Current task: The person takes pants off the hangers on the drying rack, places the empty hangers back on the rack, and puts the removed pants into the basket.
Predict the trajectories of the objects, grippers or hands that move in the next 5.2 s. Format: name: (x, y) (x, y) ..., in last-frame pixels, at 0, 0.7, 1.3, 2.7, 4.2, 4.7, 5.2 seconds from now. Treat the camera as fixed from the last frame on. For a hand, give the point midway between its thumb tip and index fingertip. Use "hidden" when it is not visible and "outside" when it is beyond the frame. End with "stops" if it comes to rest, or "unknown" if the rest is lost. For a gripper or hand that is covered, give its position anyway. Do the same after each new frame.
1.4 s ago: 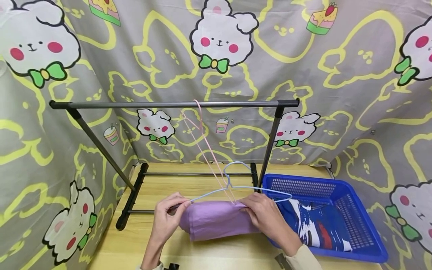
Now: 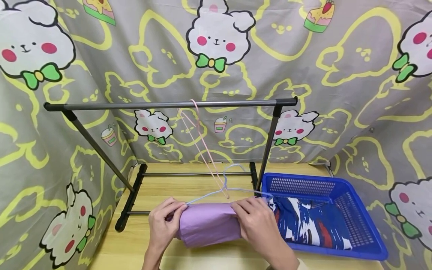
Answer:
purple pants: (213, 224) (217, 223) (229, 228) (241, 231) stops
light blue hanger: (225, 194) (215, 192) (204, 192) (172, 192) (196, 161) (207, 148) (208, 139)
left hand: (186, 207) (175, 209) (163, 211) (128, 215) (154, 183) (168, 175) (175, 166)
right hand: (237, 209) (250, 209) (264, 215) (279, 222) stops

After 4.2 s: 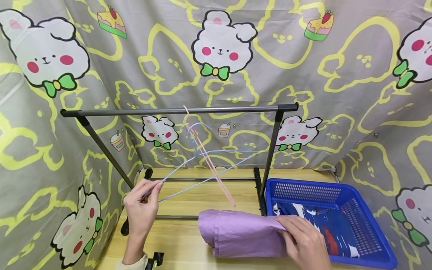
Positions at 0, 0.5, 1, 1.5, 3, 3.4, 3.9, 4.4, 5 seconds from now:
purple pants: (244, 234) (246, 234) (245, 234) (244, 233) (245, 226) (247, 228) (261, 228) (276, 229) (308, 217)
light blue hanger: (200, 164) (211, 151) (212, 143) (213, 145) (211, 149) stops
left hand: (160, 184) (174, 177) (180, 169) (184, 170) (225, 209) (236, 222) (240, 218) (252, 216) (279, 210)
right hand: (281, 225) (283, 226) (282, 227) (283, 225) (281, 214) (279, 214) (284, 216) (296, 221) (331, 210)

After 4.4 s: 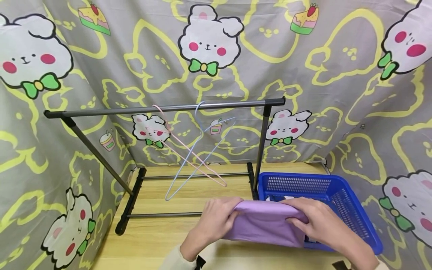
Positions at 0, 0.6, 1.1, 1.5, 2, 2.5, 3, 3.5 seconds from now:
purple pants: (266, 223) (297, 210) (310, 190) (316, 178) (310, 200) (307, 207) stops
left hand: (243, 210) (270, 204) (288, 189) (295, 183) (295, 208) (299, 218) (294, 219) unknown
right hand: (286, 214) (319, 202) (335, 189) (341, 182) (337, 210) (319, 213) (309, 212) unknown

